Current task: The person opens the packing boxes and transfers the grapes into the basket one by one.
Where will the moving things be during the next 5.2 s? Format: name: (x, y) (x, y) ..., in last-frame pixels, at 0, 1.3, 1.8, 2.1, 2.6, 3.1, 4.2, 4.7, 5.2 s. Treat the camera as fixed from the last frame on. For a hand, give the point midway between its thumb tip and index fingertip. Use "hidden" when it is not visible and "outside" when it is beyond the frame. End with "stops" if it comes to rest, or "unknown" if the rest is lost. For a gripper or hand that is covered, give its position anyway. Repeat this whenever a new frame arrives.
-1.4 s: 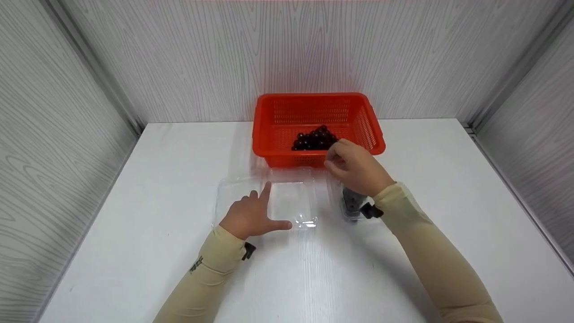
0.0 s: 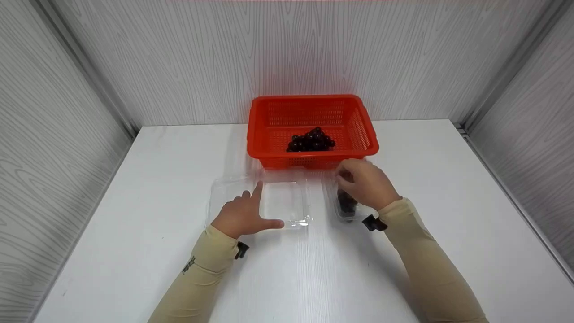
empty clear plastic clamshell box: (260, 203) (256, 202) (256, 202) (257, 201) (252, 201) (245, 200) (223, 200) stops
clear plastic clamshell grape box: (354, 194) (354, 193) (353, 193) (346, 195) (337, 195) (329, 196) (324, 195) (316, 193) (312, 194)
bunch of dark grapes: (347, 196) (348, 194) (347, 194) (339, 195) (330, 194) (322, 194) (321, 192) (315, 190) (312, 190)
left hand: (268, 198) (265, 198) (265, 198) (265, 198) (261, 199) (252, 199) (308, 193) (314, 200) (310, 202)
right hand: (332, 176) (341, 187) (342, 187) (337, 190) (331, 193) (327, 197) (331, 192) (323, 190) (334, 200)

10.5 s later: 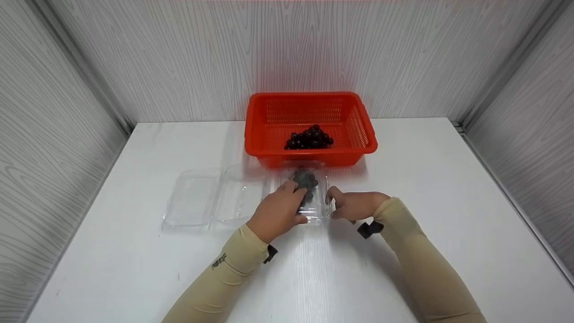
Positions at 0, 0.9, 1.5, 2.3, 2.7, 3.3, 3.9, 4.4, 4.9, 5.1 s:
left hand: (302, 202) (303, 202) (305, 203) (321, 198) (321, 197) (322, 198) (322, 195) stops

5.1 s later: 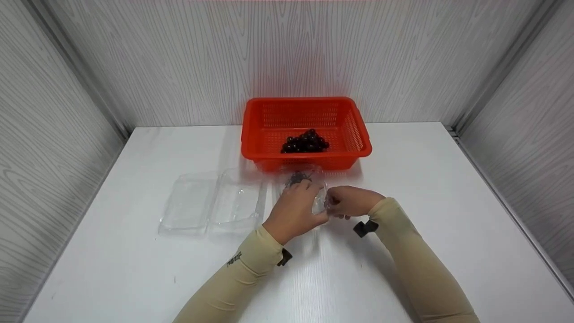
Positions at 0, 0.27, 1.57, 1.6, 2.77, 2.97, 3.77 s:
left hand: (321, 197) (322, 192) (326, 199) (326, 199) (310, 192) (306, 189) (267, 177)

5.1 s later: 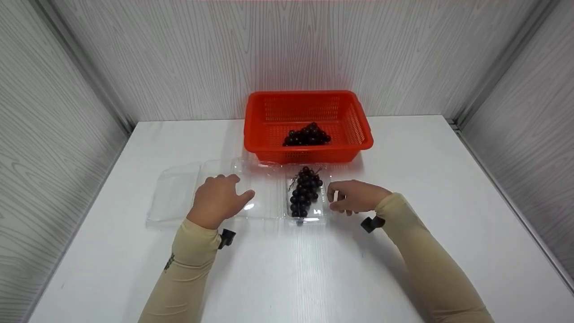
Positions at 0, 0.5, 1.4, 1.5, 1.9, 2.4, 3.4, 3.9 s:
left hand: (241, 183) (273, 189) (277, 205) stops
right hand: (328, 203) (320, 185) (299, 173) (299, 175) (298, 181) (297, 184) (297, 197) (297, 194)

